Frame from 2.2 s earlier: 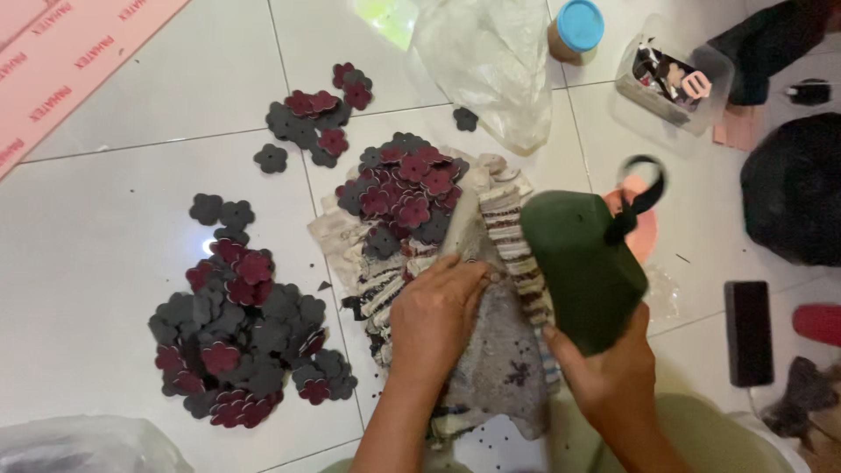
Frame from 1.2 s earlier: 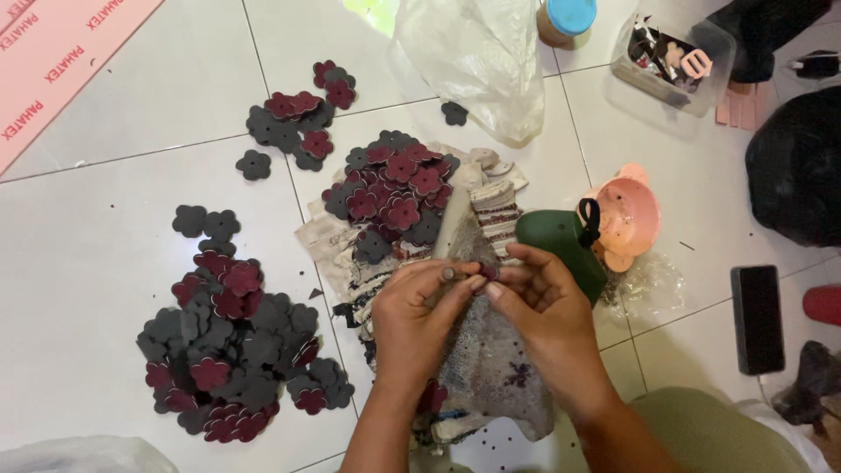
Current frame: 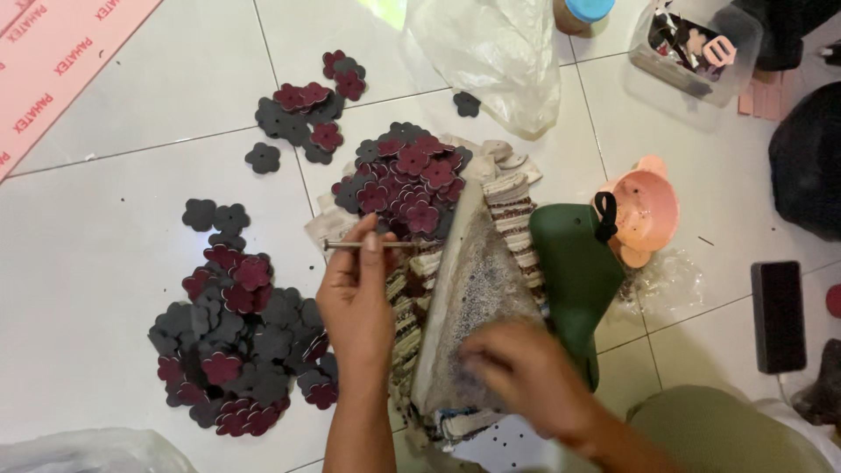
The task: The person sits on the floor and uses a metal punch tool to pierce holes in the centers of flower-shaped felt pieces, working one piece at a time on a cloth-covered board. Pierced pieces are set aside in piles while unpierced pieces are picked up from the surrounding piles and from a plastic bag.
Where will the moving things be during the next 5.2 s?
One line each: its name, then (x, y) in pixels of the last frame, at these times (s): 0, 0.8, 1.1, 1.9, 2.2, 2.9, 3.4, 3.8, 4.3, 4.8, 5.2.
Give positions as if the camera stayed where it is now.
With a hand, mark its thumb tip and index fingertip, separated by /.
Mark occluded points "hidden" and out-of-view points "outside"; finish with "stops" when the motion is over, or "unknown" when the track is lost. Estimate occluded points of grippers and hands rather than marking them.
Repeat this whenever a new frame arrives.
metal punch tool: (372, 244) (420, 253) (436, 263) (415, 259) (407, 258) (417, 279) (418, 280) (451, 290) (474, 286) hidden hidden
maroon felt flower: (470, 361) (476, 279) (478, 273) (478, 273) (478, 273) (478, 273) (478, 273) (478, 273) hidden hidden hidden
left hand: (368, 238)/(374, 219) (428, 254)/(431, 237) (447, 273)/(452, 260) (418, 269)/(417, 260) (412, 256)/(410, 250) (423, 280)/(421, 285) (431, 280)/(428, 285) (461, 285)/(458, 276) (455, 299)/(471, 270) (466, 283)/(477, 251) (470, 273)/(478, 246)
right hand: (470, 366)/(465, 347) (485, 286)/(479, 265) (512, 277)/(514, 248) (515, 371)/(514, 313) (571, 435)/(550, 385) (550, 404)/(546, 396) (556, 403)/(554, 399) (564, 343)/(592, 315) (534, 335)/(551, 294) (672, 355)/(800, 260) (588, 352)/(625, 250)

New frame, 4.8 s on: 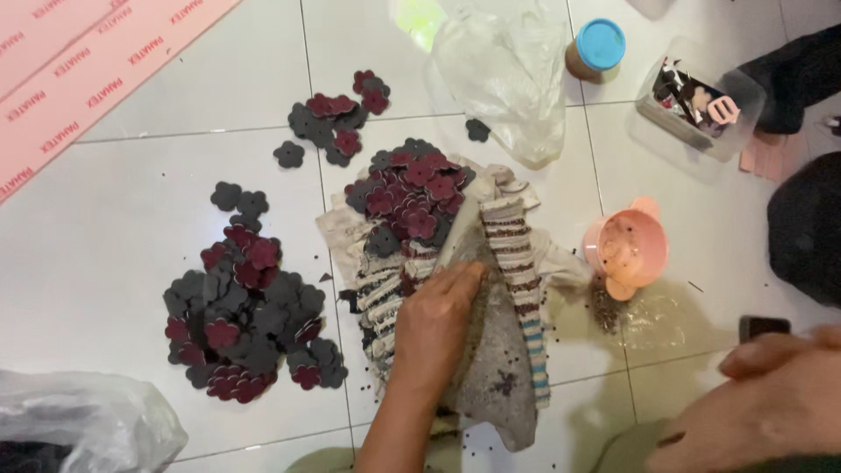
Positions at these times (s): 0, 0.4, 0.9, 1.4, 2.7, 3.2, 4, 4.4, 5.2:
green plastic shoe last: (563, 299) (569, 294) (546, 289) (566, 281) (558, 288) stops
metal punch tool: hidden hidden hidden hidden (296, 279) (416, 279) (398, 277) stops
maroon felt flower: hidden hidden hidden hidden (458, 313) (432, 299) (411, 290) (402, 286) (408, 297)
left hand: (462, 294)/(475, 265) (467, 285)/(477, 261) (468, 286)/(478, 265) (469, 282)/(474, 263) (300, 277)/(309, 265) (424, 301)/(436, 294) (407, 290)/(415, 294) (405, 290)/(415, 292) (398, 287)/(402, 297)
right hand: (642, 381)/(767, 304) (567, 372)/(614, 281) (547, 369)/(588, 276) (550, 343)/(589, 281) (481, 318)/(479, 287) (463, 303)/(468, 292) (446, 284)/(444, 274) (419, 304)/(422, 290) (439, 302)/(451, 275)

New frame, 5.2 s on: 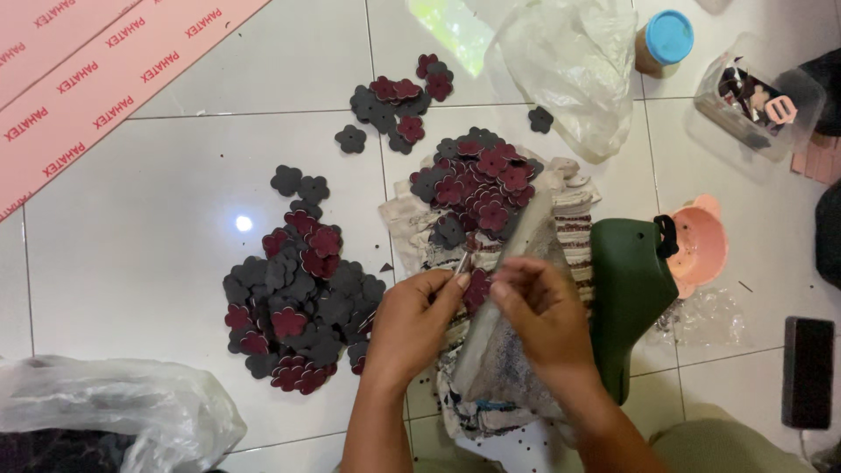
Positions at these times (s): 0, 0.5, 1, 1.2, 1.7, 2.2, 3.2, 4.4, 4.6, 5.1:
metal punch tool: (461, 267) (458, 266) (232, 272) (227, 280) (260, 258) (338, 235) (467, 270) (525, 289) (533, 285) (546, 275)
maroon felt flower: hidden hidden hidden hidden (481, 345) (510, 353) (514, 288) hidden hidden hidden
left hand: (464, 279)/(461, 289) (453, 273)/(452, 274) (251, 263)/(233, 238) (252, 269)/(237, 241) (282, 251)/(277, 225) (358, 241)/(354, 221) (481, 277)/(479, 255) (521, 292)/(532, 272) (514, 293)/(539, 268) (523, 288)/(545, 263)
right hand: (497, 295)/(507, 267) (487, 283)/(489, 256) (399, 354)/(396, 328) (382, 335)/(385, 304) (491, 348)/(490, 324) (523, 372)/(525, 354) (533, 294)/(533, 279) (529, 303)/(539, 274) (599, 329)/(641, 304) (582, 334)/(620, 317)

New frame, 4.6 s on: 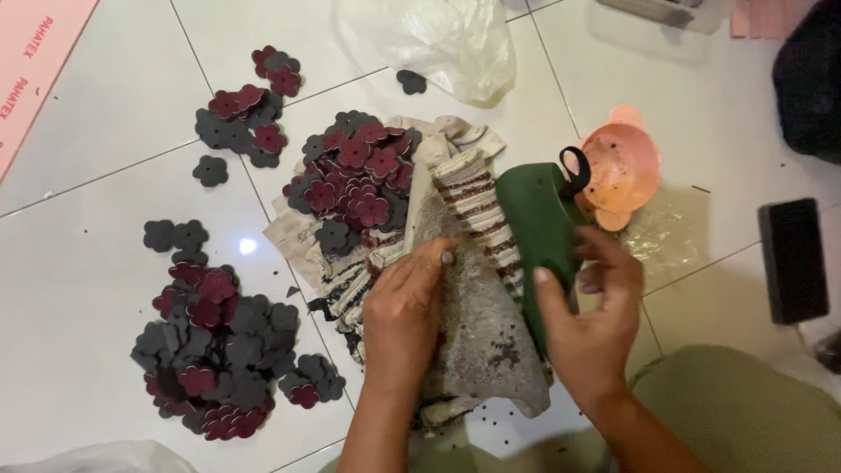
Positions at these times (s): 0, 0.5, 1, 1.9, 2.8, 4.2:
green plastic shoe last: (541, 236) (556, 226) (791, 424) (570, 263) (552, 246) (539, 242)
metal punch tool: (447, 258) (459, 243) hidden hidden (417, 237) (334, 236)
maroon felt flower: hidden hidden hidden hidden (449, 238) (473, 295)
left hand: (432, 270)/(445, 239) (441, 262)/(452, 231) (443, 257)/(454, 223) (444, 256)/(456, 222) (435, 237)/(435, 243) (343, 228)/(342, 212)
right hand: (538, 279)/(575, 241) (540, 281)/(577, 251) (614, 315)/(702, 220) (564, 334)/(605, 240) (555, 287)/(596, 272) (487, 292)/(480, 281)

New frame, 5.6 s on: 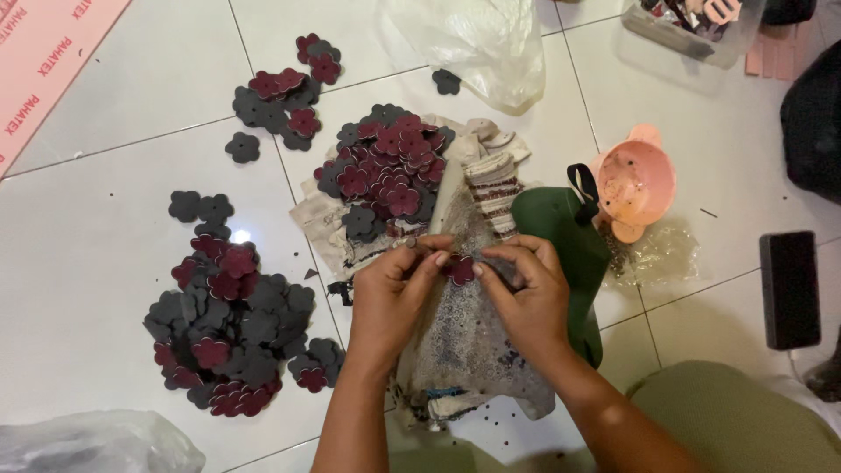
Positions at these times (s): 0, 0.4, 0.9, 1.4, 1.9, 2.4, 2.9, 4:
green plastic shoe last: (565, 250) (565, 250) (565, 250) (561, 246) (633, 316) (598, 272) (593, 260) (570, 248)
metal punch tool: (428, 247) (431, 249) (457, 265) (480, 265) (490, 253) hidden hidden (448, 246)
maroon felt flower: (460, 269) (459, 270) hidden hidden hidden hidden hidden (478, 258)
left hand: (439, 258)/(431, 276) (442, 261)/(443, 264) (465, 272)/(468, 260) (453, 287)/(474, 257) (460, 273)/(479, 247) (462, 268)/(481, 247) (475, 264)/(481, 243) (468, 259)/(468, 243)
right hand: (478, 270)/(487, 252) (478, 271)/(487, 253) (512, 282)/(531, 257) (537, 287)/(574, 259) (568, 365)/(590, 296) (569, 335)/(634, 262) (579, 334)/(631, 273) (554, 269)/(565, 260)

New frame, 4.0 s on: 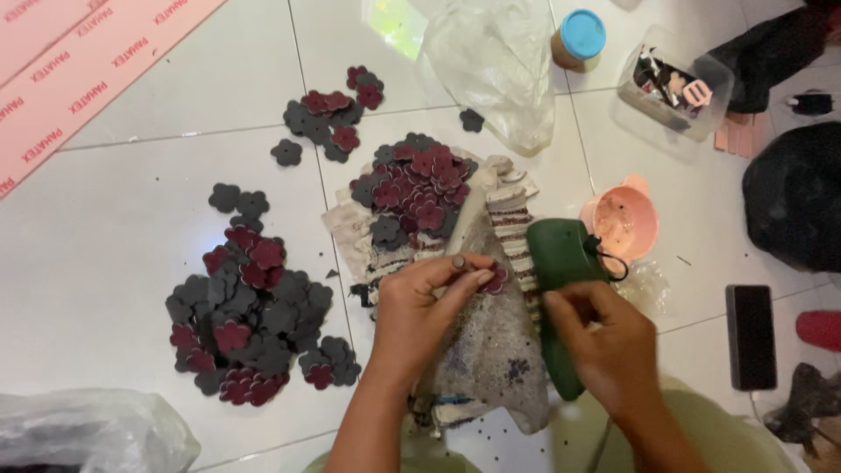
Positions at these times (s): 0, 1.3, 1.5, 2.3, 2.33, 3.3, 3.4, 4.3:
metal punch tool: (465, 265) (75, 324) (103, 308) (465, 306) (464, 305) (421, 321) (417, 321) (402, 305)
bunch of gray and maroon felt flowers: (328, 364) (324, 362) (322, 363) (486, 355) (485, 353) (439, 339) (439, 339) (428, 319)
maroon felt flower: hidden hidden hidden hidden hidden (477, 268) (472, 277) (472, 289)
left hand: (482, 279)/(483, 265) (49, 333)/(51, 306) (75, 309)/(82, 279) (492, 331)/(492, 326) (488, 331)/(489, 325) (441, 355)/(444, 343) (435, 352)/(437, 342) (425, 324)/(432, 313)
right hand: (552, 299)/(561, 293) (343, 371)/(341, 334) (338, 378)/(336, 347) (510, 351)/(503, 335) (509, 352)/(502, 335) (479, 303)/(478, 288) (475, 312)/(473, 296) (506, 273)/(511, 259)

